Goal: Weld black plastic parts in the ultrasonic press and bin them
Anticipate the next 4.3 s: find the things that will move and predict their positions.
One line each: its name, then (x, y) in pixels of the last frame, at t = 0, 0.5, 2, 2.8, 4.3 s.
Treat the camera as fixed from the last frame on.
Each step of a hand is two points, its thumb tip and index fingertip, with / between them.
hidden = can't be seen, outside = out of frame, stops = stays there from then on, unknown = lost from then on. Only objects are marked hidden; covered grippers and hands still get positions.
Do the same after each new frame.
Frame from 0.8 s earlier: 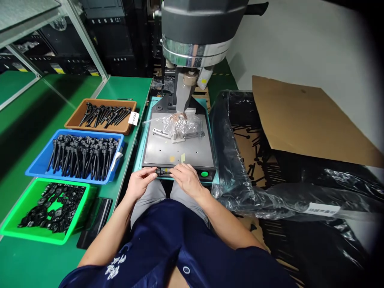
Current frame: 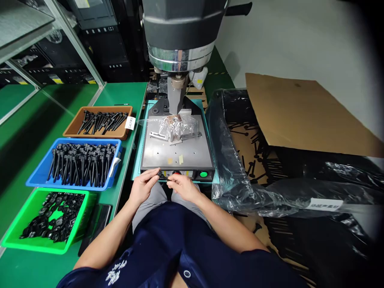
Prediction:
black plastic stem part: (166, 178) (190, 164) (188, 181) (183, 133) (173, 131)
left hand: (160, 178)/(161, 171) (151, 143)/(154, 140) (176, 134)/(167, 120) (162, 126)/(158, 123) (168, 126)/(165, 118)
right hand: (167, 182)/(166, 184) (188, 147)/(186, 147) (180, 158)/(181, 161) (180, 132)/(182, 127) (185, 115)/(184, 110)

